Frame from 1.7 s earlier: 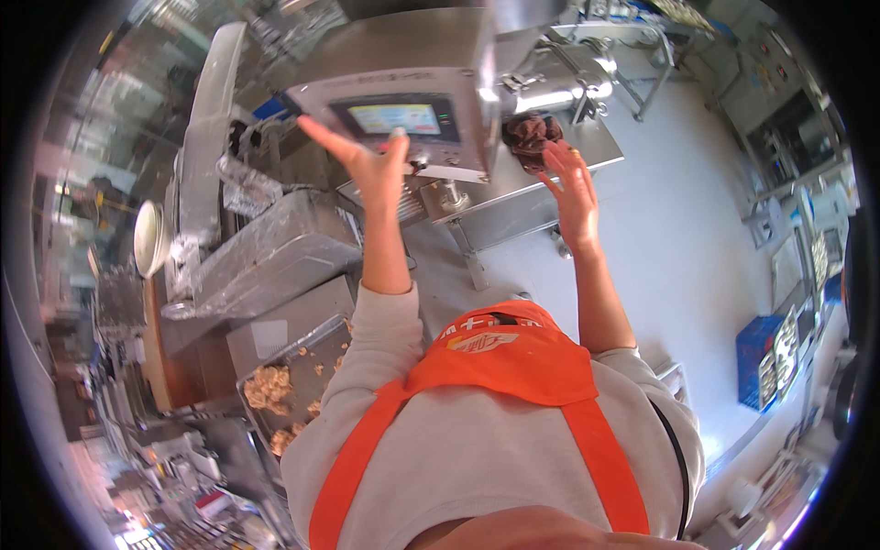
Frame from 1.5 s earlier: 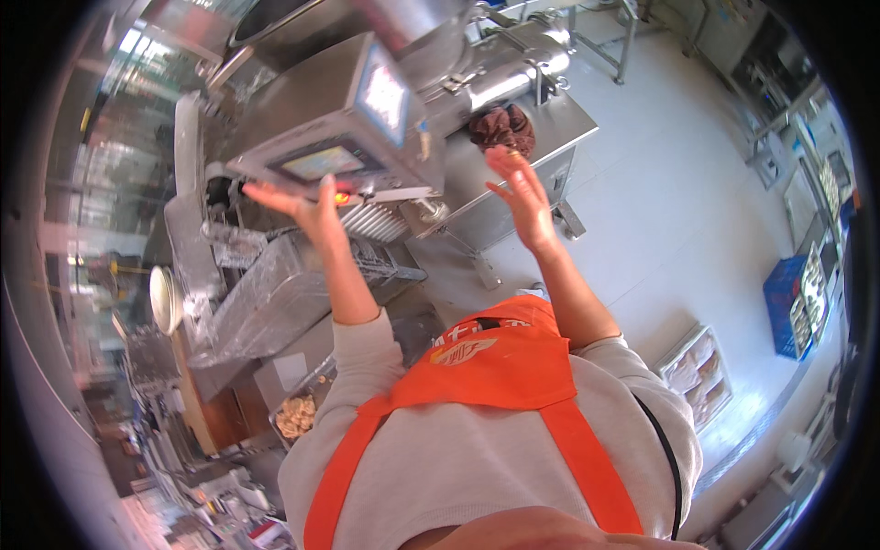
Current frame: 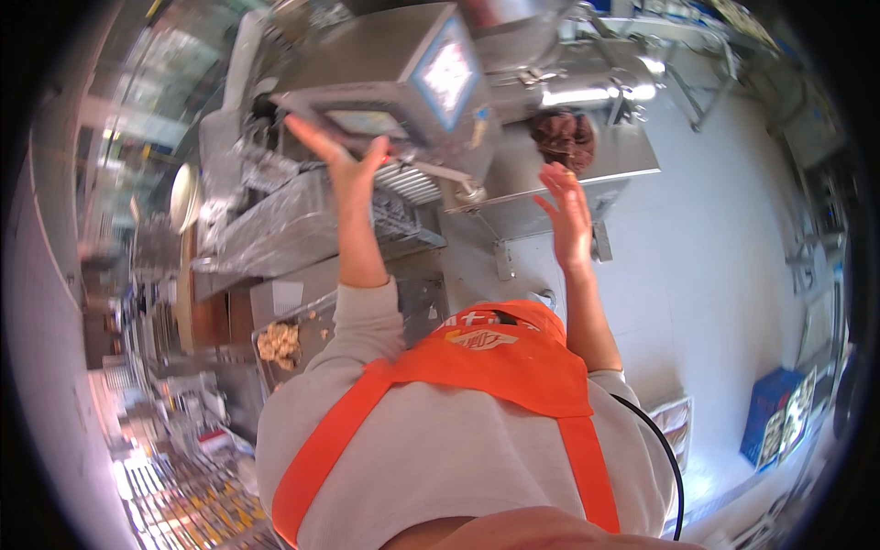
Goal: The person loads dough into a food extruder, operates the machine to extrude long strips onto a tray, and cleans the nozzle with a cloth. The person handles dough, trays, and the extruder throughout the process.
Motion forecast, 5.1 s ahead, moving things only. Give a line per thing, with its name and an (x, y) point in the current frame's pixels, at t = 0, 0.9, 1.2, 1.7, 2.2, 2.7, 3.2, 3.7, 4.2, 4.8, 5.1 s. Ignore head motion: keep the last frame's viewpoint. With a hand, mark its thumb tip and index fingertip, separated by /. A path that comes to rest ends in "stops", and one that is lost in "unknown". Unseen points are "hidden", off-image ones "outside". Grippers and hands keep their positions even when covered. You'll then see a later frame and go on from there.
left hand: (386, 141)/(288, 121) (378, 132)/(288, 113) (377, 133)/(288, 114) (380, 132)/(292, 115) (357, 142)/(258, 140) (692, 254)/(698, 228) (721, 180)/(719, 173) (687, 71)/(680, 68) (642, 10)/(632, 14) outside/(621, 9) (624, 2)/(619, 10)

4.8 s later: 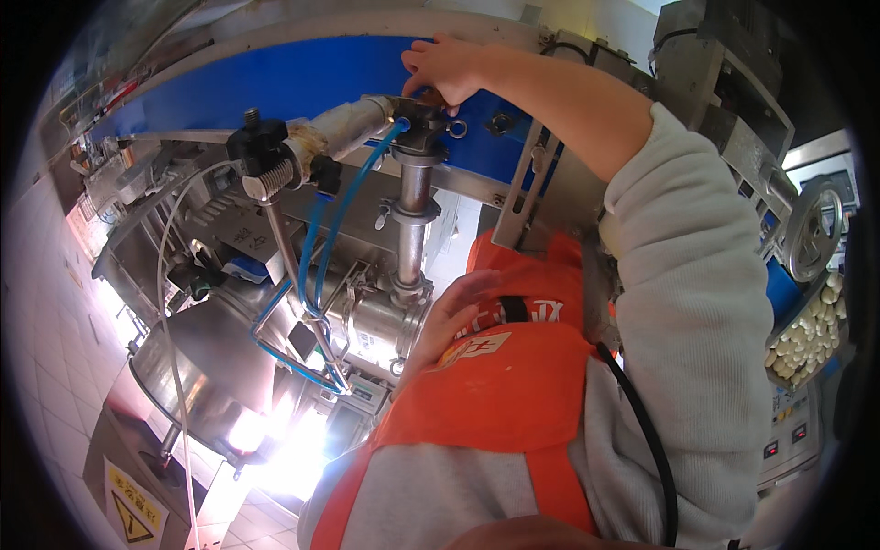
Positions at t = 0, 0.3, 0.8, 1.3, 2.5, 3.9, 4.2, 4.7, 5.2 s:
left hand: (478, 309)/(489, 275) (474, 305)/(484, 271) (472, 306)/(481, 272) (476, 310)/(478, 278) (425, 370)/(418, 337) (344, 374)/(340, 360) (296, 351)/(292, 338) (259, 327)/(249, 322) (267, 306)/(253, 303)
right hand: (449, 107)/(416, 94) (443, 82)/(430, 81) (447, 88)/(432, 91) (429, 54)/(425, 50) (80, 415)/(68, 413) (334, 393)/(320, 375) (294, 369)/(279, 356) (256, 335)/(243, 319) (261, 303)/(251, 280)

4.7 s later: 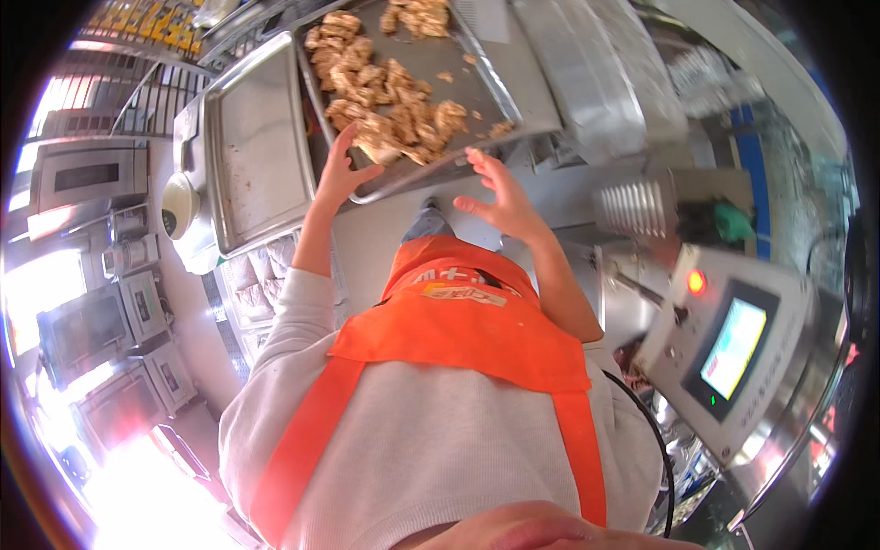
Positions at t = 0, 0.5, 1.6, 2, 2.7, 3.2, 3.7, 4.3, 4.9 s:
handful of brown dough chunks: (401, 131) (406, 136) hidden (799, 472) hidden hidden hidden hidden hidden
handful of brown dough chunks: hidden hidden hidden hidden (402, 11) (416, 29) (420, 67) (410, 67) outside
left hand: (381, 170)/(352, 127) (409, 167)/(379, 120) unknown
right hand: (453, 205)/(468, 150) (406, 149)/(440, 112) unknown

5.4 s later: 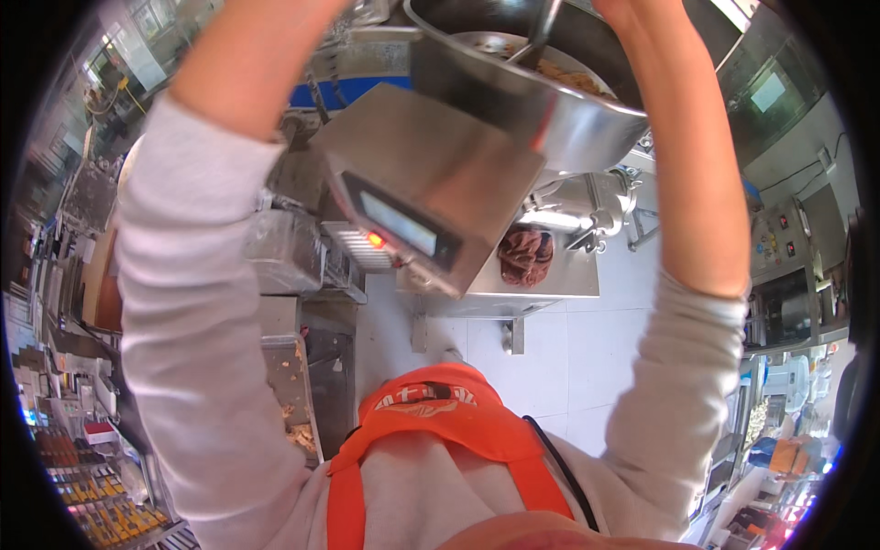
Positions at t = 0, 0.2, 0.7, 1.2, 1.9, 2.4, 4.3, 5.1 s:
handful of brown dough chunks: (396, 52) (562, 6) hidden hidden hidden hidden hidden hidden
handful of brown dough chunks: (239, 389) (239, 389) (239, 389) (239, 389) (262, 409) (241, 410) hidden hidden

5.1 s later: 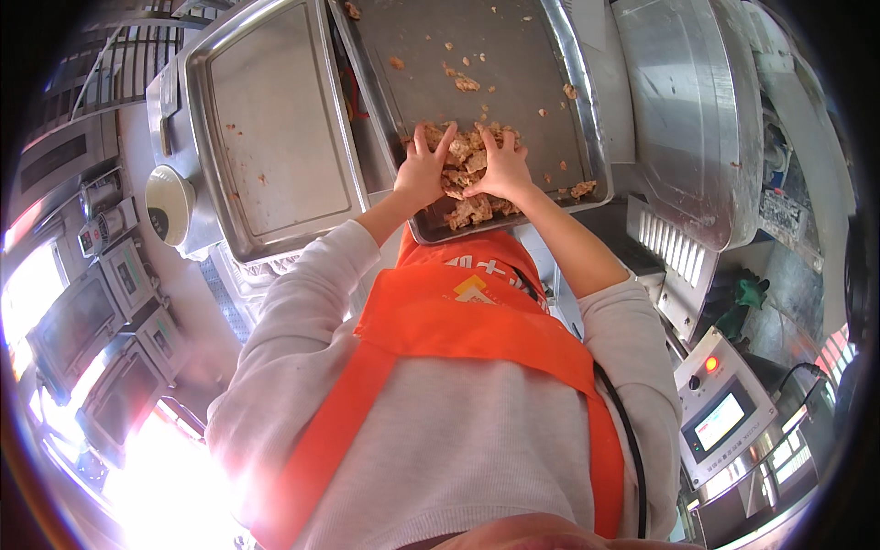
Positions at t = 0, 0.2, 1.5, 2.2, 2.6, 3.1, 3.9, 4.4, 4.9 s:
handful of brown dough chunks: (463, 157) (461, 149) (755, 529) hidden hidden hidden hidden hidden hidden
handful of brown dough scraps: (474, 210) (474, 210) (474, 210) (474, 210) (469, 193) (477, 197) (492, 190) (496, 195) (480, 188)

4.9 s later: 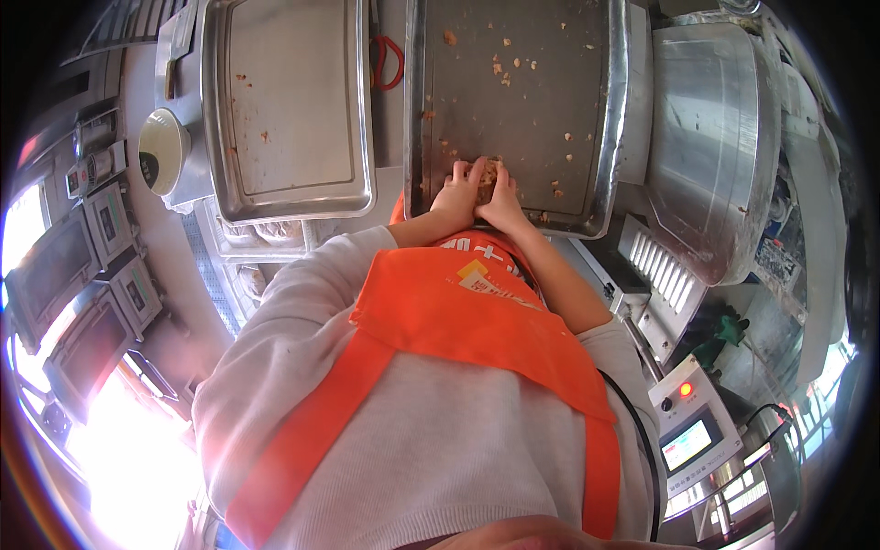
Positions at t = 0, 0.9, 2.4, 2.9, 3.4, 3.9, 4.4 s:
dark metal baking tray: (513, 99) (513, 99) (500, 79) (485, 64) (482, 63) (482, 63) (495, 69)
left hand: (474, 210)/(478, 159) (720, 539)/outside (395, 83)/(387, 63) (386, 89)/(383, 65) (384, 90)/(379, 67) (387, 88)/(383, 73) (387, 94)/(387, 90)

